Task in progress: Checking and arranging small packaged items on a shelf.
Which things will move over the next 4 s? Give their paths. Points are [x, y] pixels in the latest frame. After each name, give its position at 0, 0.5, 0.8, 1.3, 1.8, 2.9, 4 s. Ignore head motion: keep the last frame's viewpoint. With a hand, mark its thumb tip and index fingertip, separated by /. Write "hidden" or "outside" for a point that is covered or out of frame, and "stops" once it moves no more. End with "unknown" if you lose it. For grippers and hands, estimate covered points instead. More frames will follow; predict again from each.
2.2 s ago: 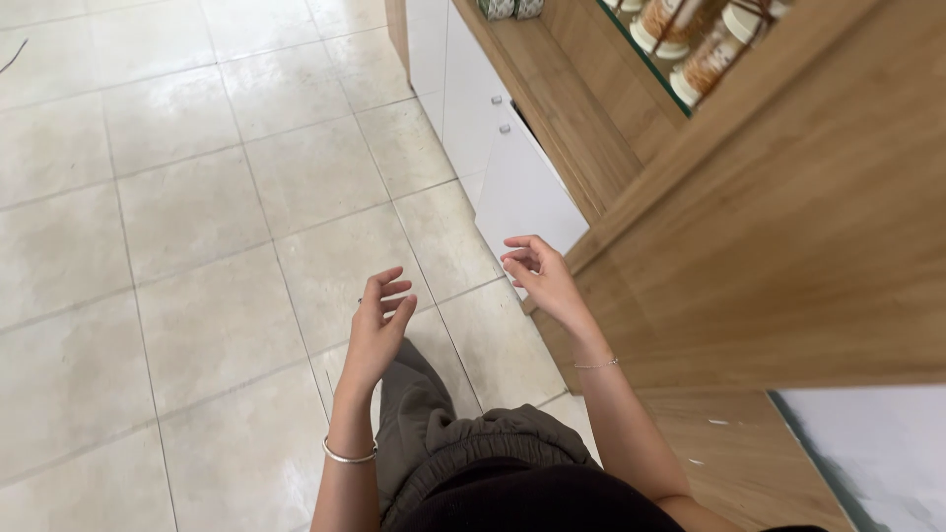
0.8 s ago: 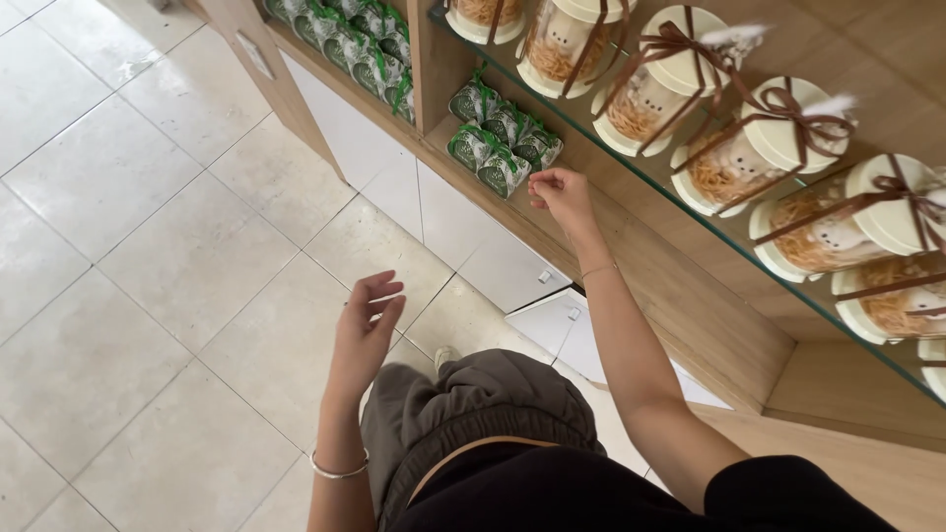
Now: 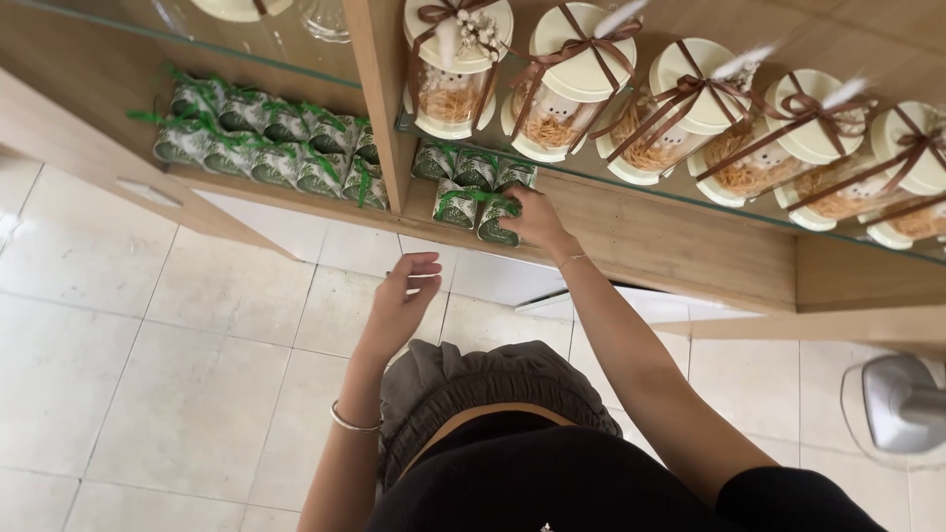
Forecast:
green leaf-print favor box with ribbon: [500, 220] [511, 230] [525, 206] [562, 214] [563, 215] [509, 195] [530, 227]
left hand: [437, 279]/[434, 259] [496, 234]/[487, 187] [499, 200]/[500, 183] [553, 244]/[513, 165] [563, 269]/[585, 221] [552, 242]/[495, 164] [501, 226]/[505, 196]
right hand: [501, 221]/[505, 198] [532, 219]/[530, 191] [579, 243]/[579, 197] [598, 235]/[582, 213] [615, 231]/[575, 218] [606, 249]/[553, 216] [582, 265]/[576, 232]

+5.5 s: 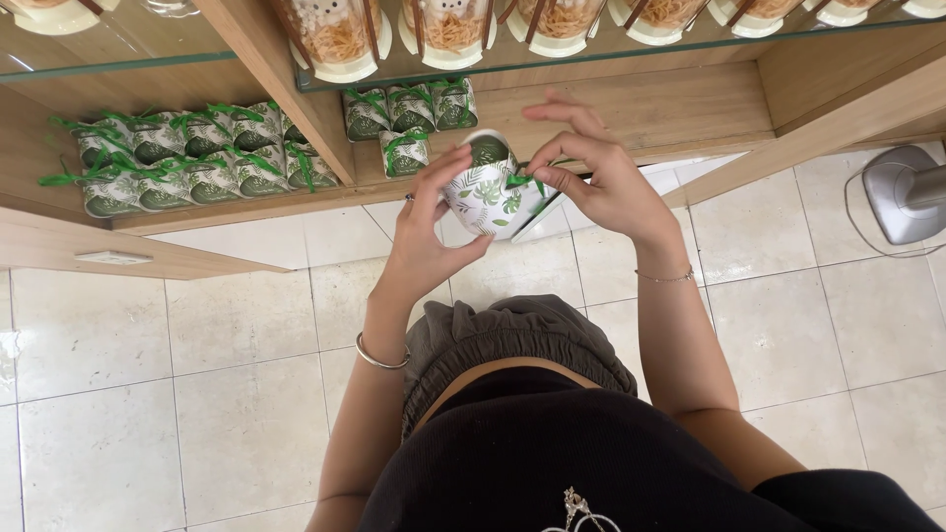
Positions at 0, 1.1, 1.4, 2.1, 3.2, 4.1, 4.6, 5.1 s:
green leaf-print favor box with ribbon: [489, 189] [506, 234] [503, 231] [479, 237] [816, 334] outside outside outside
left hand: [494, 238]/[473, 161] [487, 259]/[481, 199] [482, 257]/[476, 195] [460, 273]/[455, 197] [791, 302]/[774, 323] outside outside outside
right hand: [532, 182]/[531, 177] [521, 191]/[514, 172] [517, 180]/[514, 176] [521, 158]/[503, 150] [885, 351]/[861, 321] outside outside outside

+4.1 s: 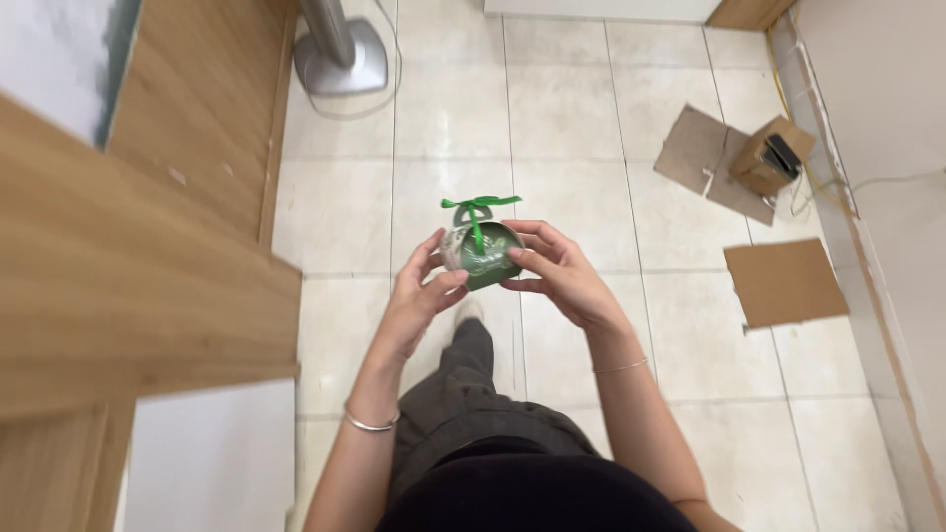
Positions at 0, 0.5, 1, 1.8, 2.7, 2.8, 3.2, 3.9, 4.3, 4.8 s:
green leaf-print favor box with ribbon: [482, 253] outside outside outside outside outside outside outside outside outside
left hand: [460, 273]/[441, 230] [531, 3]/outside outside outside outside outside outside outside outside outside
right hand: [516, 248]/[504, 226] outside outside outside outside outside outside outside outside outside

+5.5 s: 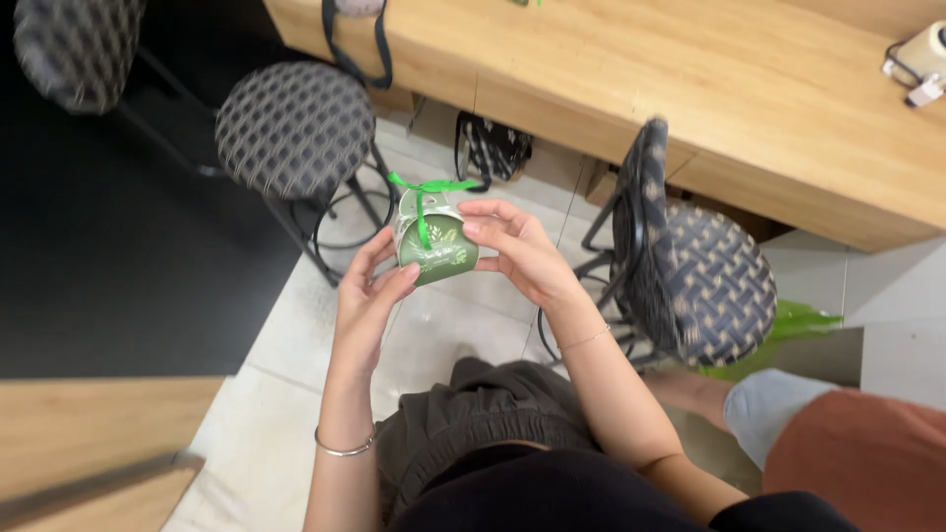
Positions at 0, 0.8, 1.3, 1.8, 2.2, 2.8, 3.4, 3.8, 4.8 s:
green leaf-print favor box with ribbon: [436, 241] outside outside outside outside outside outside outside hidden
left hand: [412, 269]/[393, 228] [471, 15]/outside outside outside outside outside outside [333, 54]/[311, 57] outside
right hand: [473, 227]/[461, 210] outside outside outside outside outside outside outside outside

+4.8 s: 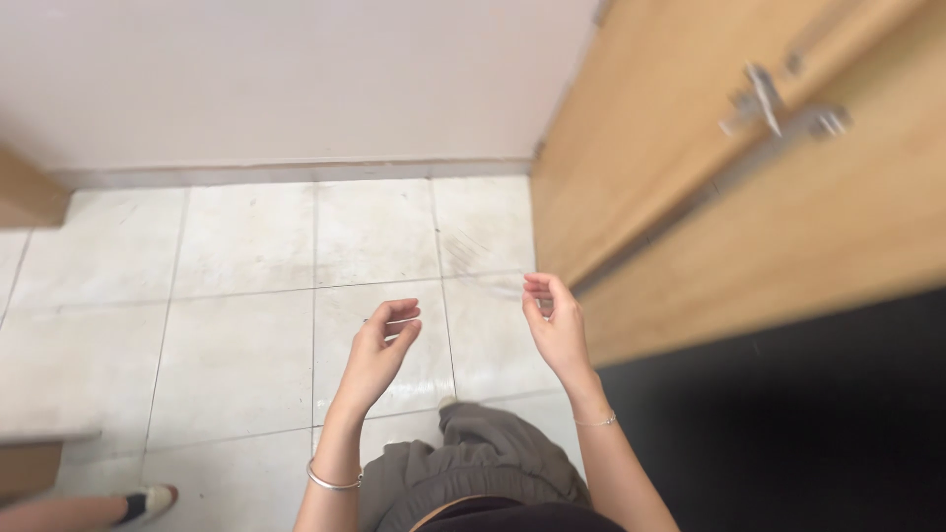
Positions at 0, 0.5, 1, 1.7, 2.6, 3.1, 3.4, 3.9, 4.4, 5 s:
left hand: [416, 322]/[414, 304] [252, 291]/[246, 283] outside outside outside outside outside outside outside unknown
right hand: [527, 294]/[529, 278] [326, 218]/[319, 208] outside outside outside outside outside outside outside outside

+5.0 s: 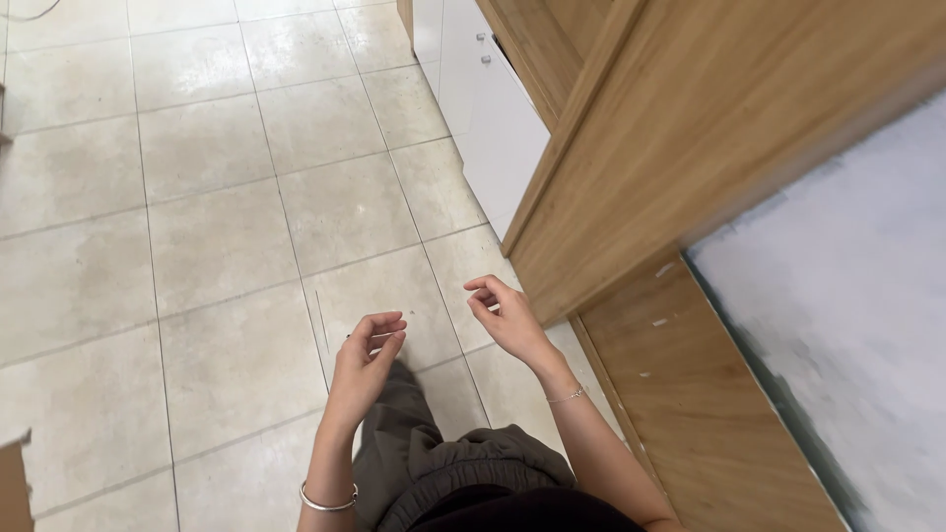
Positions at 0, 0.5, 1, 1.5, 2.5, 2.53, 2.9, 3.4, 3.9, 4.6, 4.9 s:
left hand: [399, 334]/[399, 316] [354, 74]/[360, 69] outside outside outside outside outside outside outside stops
right hand: [471, 299]/[467, 288] [435, 66]/[438, 58] outside outside outside outside outside outside outside outside outside

